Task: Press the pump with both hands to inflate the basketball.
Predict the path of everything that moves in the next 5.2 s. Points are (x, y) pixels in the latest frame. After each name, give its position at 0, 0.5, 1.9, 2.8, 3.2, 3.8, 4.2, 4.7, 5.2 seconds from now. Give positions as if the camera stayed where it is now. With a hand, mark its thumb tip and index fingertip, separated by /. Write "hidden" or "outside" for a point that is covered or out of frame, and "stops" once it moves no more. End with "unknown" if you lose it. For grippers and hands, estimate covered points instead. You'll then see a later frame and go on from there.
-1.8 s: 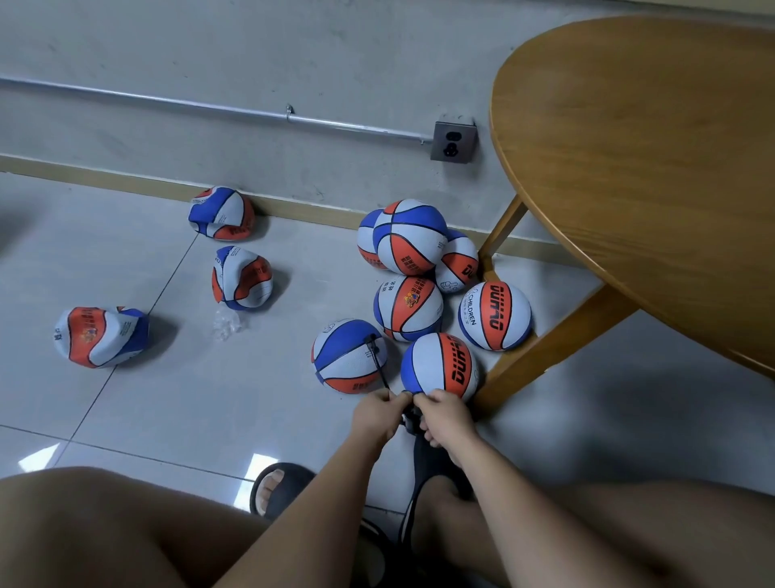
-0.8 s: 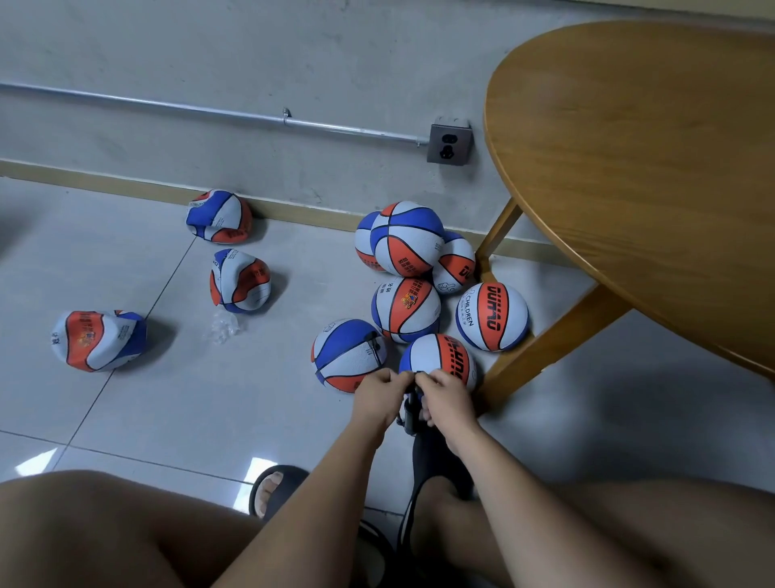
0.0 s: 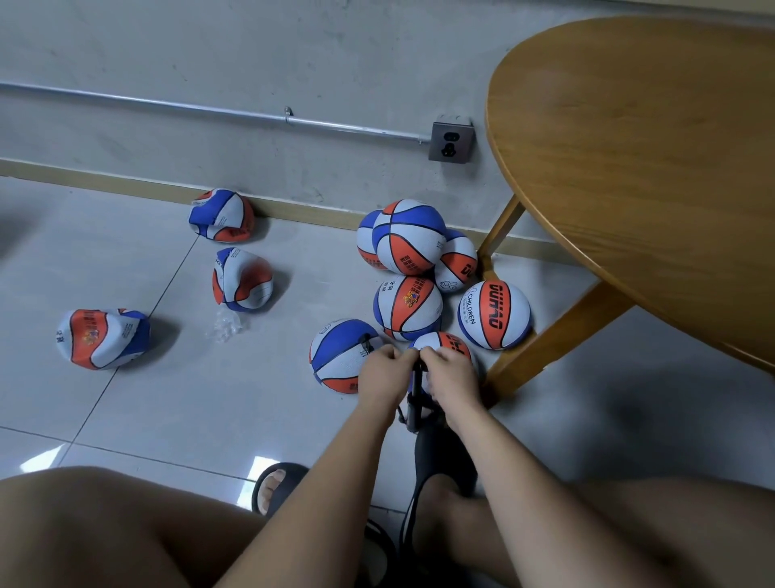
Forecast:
black hand air pump: (415, 390) (414, 414) (417, 416) (413, 403) (414, 423) (414, 401) (416, 421) (416, 392) (414, 412)
left hand: (414, 354)/(398, 369) (412, 390)/(400, 408) (410, 394)/(402, 405) (409, 374)/(399, 387) (411, 412)/(403, 422) (415, 372)/(403, 383) (411, 407)/(403, 418) (415, 358)/(406, 368) (411, 391)/(403, 405)
right hand: (424, 356)/(427, 374) (419, 397)/(422, 408) (417, 402)/(430, 419) (417, 381)/(431, 399) (417, 416)/(425, 431) (423, 380)/(430, 394) (420, 410)/(424, 427) (427, 357)/(434, 377) (417, 391)/(426, 411)

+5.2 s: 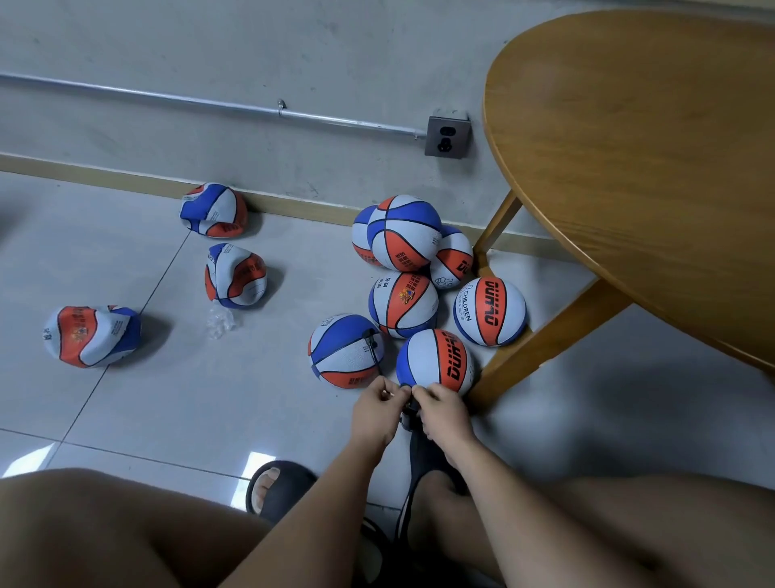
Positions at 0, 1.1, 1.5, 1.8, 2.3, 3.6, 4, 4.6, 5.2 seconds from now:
left hand: (406, 389)/(399, 403) (406, 384)/(397, 401) (407, 403)/(399, 416) (409, 364)/(396, 374) (407, 374)/(399, 386) (406, 379)/(398, 392) (408, 401)/(399, 417) (402, 373)/(394, 384) (404, 399)/(396, 412)
right hand: (413, 389)/(421, 409) (413, 380)/(419, 400) (417, 402)/(418, 418) (416, 358)/(423, 380) (419, 374)/(424, 396) (416, 376)/(422, 397) (418, 399)/(416, 416) (410, 363)/(419, 391) (412, 390)/(415, 415)

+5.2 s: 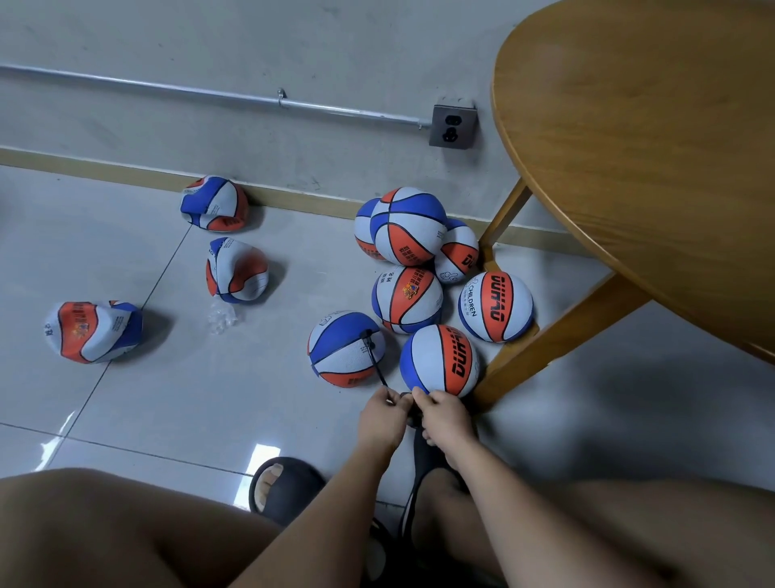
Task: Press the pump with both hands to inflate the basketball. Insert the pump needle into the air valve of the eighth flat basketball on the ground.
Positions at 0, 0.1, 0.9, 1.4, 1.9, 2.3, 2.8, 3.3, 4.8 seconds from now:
black hand air pump: (413, 411) (412, 404) (415, 413) (409, 401) (408, 399) (412, 400) (409, 393) stops
left hand: (407, 396)/(400, 410) (406, 383)/(396, 398) (413, 399)/(399, 418) (368, 364)/(328, 311) (372, 363)/(343, 319) (362, 350)/(357, 321) (354, 339)/(337, 340) (341, 344)/(340, 365) (314, 289)/(295, 300)
right hand: (416, 388)/(419, 413) (413, 372)/(423, 401) (418, 394)/(425, 419) (413, 375)/(428, 405) (411, 371)/(429, 399) (417, 366)/(426, 397) (409, 357)/(433, 384) (415, 357)/(429, 388) (401, 318)/(404, 334)

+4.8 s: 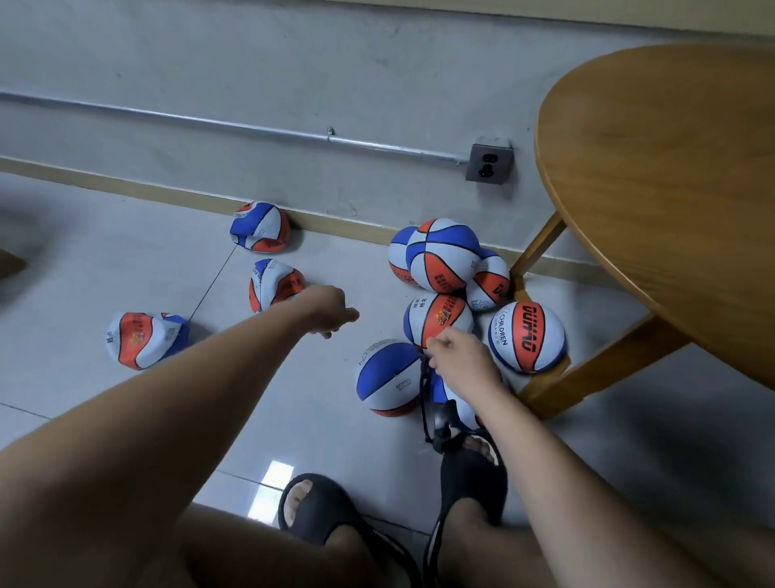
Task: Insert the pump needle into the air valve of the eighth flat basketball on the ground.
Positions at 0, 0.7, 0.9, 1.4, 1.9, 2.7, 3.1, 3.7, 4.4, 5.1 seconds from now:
red, white and blue basketball: (394, 377) (383, 375) (375, 366) (342, 279) (349, 245) (342, 243) stops
flat red, white and blue basketball: (276, 285) (276, 285) (276, 285) (276, 285) (276, 285) (278, 288) (287, 304) (343, 352) stops
left hand: (354, 311)/(336, 321) (363, 367)/(353, 377) (355, 362)/(346, 364) (340, 309)/(325, 286) (354, 276)/(345, 245) (280, 302)/(265, 269) (281, 305)/(266, 287) (338, 376)/(314, 345) (350, 366)/(339, 329) (351, 360)/(339, 328)
right hand: (436, 344)/(438, 359) (402, 360)/(418, 362) (393, 354)/(406, 355) (363, 285)/(365, 277) (360, 287)/(357, 276) (353, 297)/(352, 290) (340, 312)/(339, 307) (340, 332)/(348, 334) (355, 331)/(354, 332) (433, 368)/(447, 376)

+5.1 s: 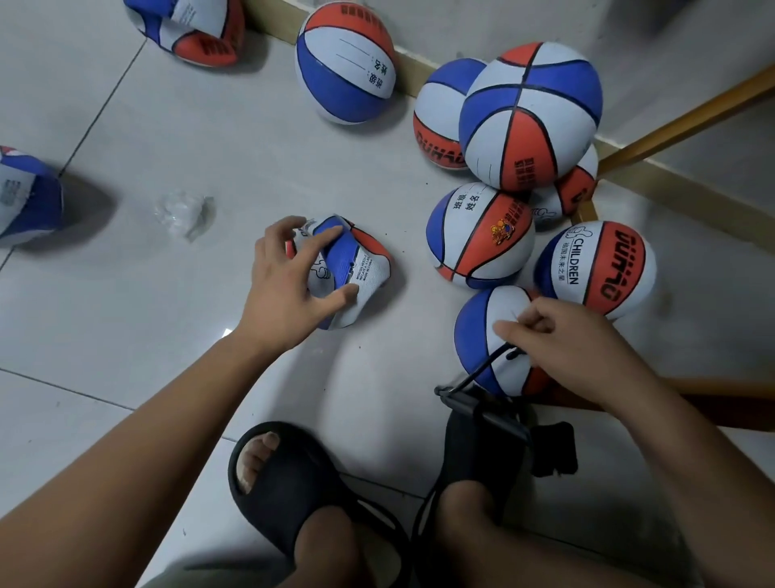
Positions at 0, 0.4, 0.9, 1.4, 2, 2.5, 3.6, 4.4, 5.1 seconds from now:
black hand air pump: (509, 424) (507, 421) (484, 427) (489, 431) (489, 430) (490, 430) (489, 433) (491, 440) (502, 443)
flat red, white and blue basketball: (340, 269) (338, 265) (373, 305) (390, 311) (394, 314) (392, 313) (395, 317) (389, 318) (395, 338)
left hand: (353, 285)/(337, 228) (358, 308)/(321, 220) (396, 356)/(361, 267) (413, 349)/(388, 271) (416, 360)/(396, 282) (421, 354)/(398, 277) (414, 343)/(393, 285) (407, 349)/(385, 288) (427, 307)/(421, 285)
right hand: (497, 324)/(516, 339) (467, 321)/(475, 316) (426, 315)/(425, 328) (425, 314)/(441, 330) (421, 328)/(446, 333) (414, 310)/(435, 314) (423, 310)/(438, 312) (404, 322)/(424, 339) (478, 312)/(493, 330)

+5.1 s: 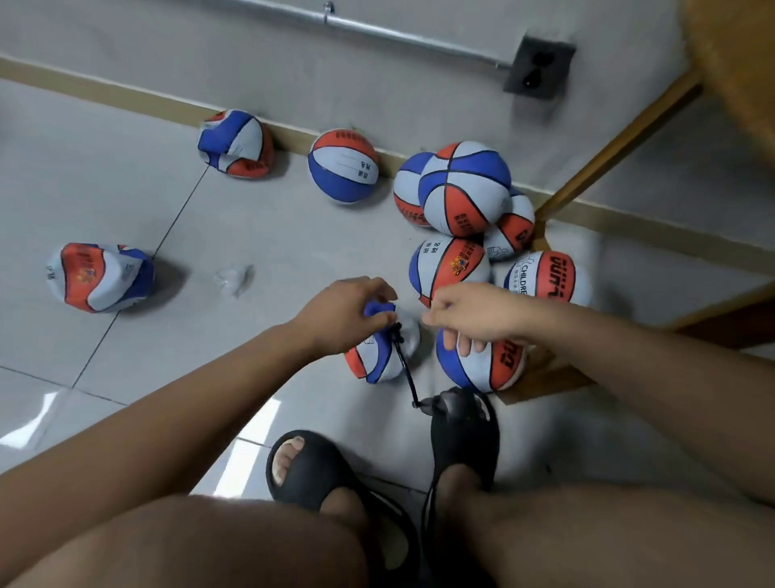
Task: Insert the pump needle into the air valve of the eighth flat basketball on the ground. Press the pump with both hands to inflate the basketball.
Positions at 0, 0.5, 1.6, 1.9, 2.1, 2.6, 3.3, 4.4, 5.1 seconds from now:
black hand air pump: (453, 404) (452, 420) (452, 428) (454, 418) (449, 413) (445, 421) (447, 400) (448, 399) (449, 393)
left hand: (393, 314)/(391, 302) (429, 331)/(422, 306) (448, 417)/(453, 424) (451, 412)/(448, 419) (446, 412)/(440, 419) (443, 423)/(439, 428) (446, 378)/(438, 393) (452, 379)/(444, 393) (451, 372)/(445, 383)
right hand: (427, 314)/(440, 326) (459, 399)/(493, 409) (478, 424)/(473, 415) (481, 409)/(477, 412) (471, 406)/(472, 411) (456, 414)/(456, 434) (467, 380)/(467, 387) (469, 378)/(465, 390) (474, 379)/(467, 385)

